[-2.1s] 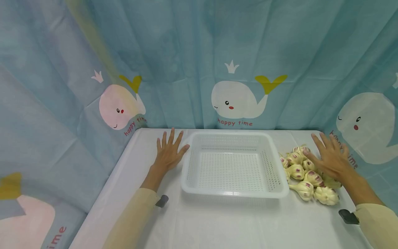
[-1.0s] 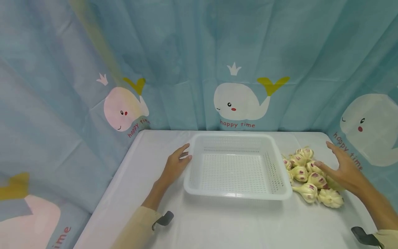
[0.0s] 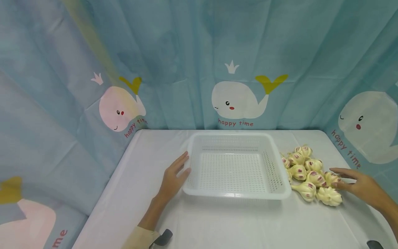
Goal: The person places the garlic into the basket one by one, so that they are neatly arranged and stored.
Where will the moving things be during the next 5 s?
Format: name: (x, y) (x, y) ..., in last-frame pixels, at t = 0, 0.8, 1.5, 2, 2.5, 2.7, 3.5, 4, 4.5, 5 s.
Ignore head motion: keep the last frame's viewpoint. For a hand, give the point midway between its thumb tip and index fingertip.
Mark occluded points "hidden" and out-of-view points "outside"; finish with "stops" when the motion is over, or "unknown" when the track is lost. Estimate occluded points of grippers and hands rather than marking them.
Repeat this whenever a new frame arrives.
white garlic bulb: (333, 180) (338, 183) (346, 184) (341, 177) (327, 168) (319, 165) (297, 158) (283, 157) (271, 156) (262, 155)
right hand: (331, 177) (335, 183) (342, 184) (337, 174) (322, 167) (315, 164) (295, 157) (281, 156) (268, 155) (258, 153)

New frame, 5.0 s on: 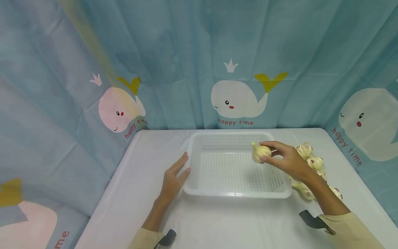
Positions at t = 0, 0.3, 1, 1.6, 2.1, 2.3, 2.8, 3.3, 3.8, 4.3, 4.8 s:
white garlic bulb: (262, 154) (257, 151) (244, 145) (244, 142) (235, 139) (229, 141) (220, 145) (216, 149) (212, 151) (208, 153) (207, 153)
right hand: (259, 152) (254, 150) (240, 144) (240, 141) (230, 139) (224, 141) (215, 144) (211, 150) (208, 152) (206, 153) (205, 151)

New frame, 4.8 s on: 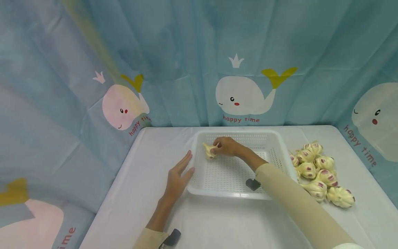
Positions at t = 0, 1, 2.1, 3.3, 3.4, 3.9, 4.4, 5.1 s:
right hand: (209, 150) (212, 144) (234, 142) (295, 157) (300, 160) (321, 170) (335, 181) (342, 194)

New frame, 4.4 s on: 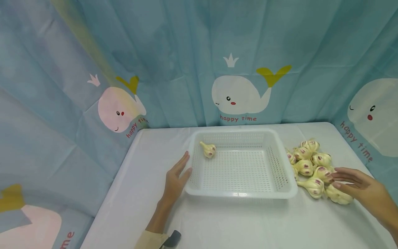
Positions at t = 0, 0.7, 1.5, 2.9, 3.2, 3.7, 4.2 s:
white garlic bulb: (340, 195) (341, 197) (343, 200) (344, 187) (340, 182) (324, 172) (309, 159)
right hand: (332, 178) (339, 191) (338, 199) (343, 186) (335, 181) (324, 170) (311, 160)

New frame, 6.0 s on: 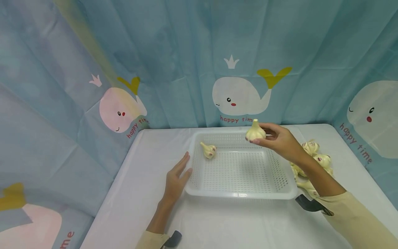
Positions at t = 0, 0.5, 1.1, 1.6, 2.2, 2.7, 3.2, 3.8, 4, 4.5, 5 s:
white garlic bulb: (256, 133) (248, 134) (237, 133) (231, 137) (226, 143) (222, 150) stops
right hand: (253, 133) (244, 133) (231, 133) (225, 137) (220, 145) (218, 154) (218, 155) (220, 154) (220, 152) (220, 152) (222, 146)

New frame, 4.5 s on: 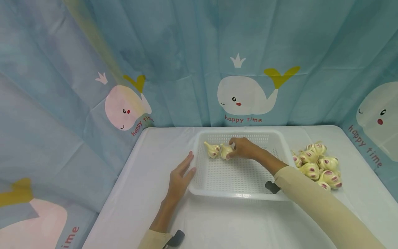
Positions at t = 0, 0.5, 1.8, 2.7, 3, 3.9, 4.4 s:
white garlic bulb: (324, 186) (324, 186) (324, 186) (324, 186) (324, 186) (324, 186) (324, 194)
right hand: (225, 151) (226, 146) (263, 146) (312, 162) (319, 168) (325, 184) (321, 187)

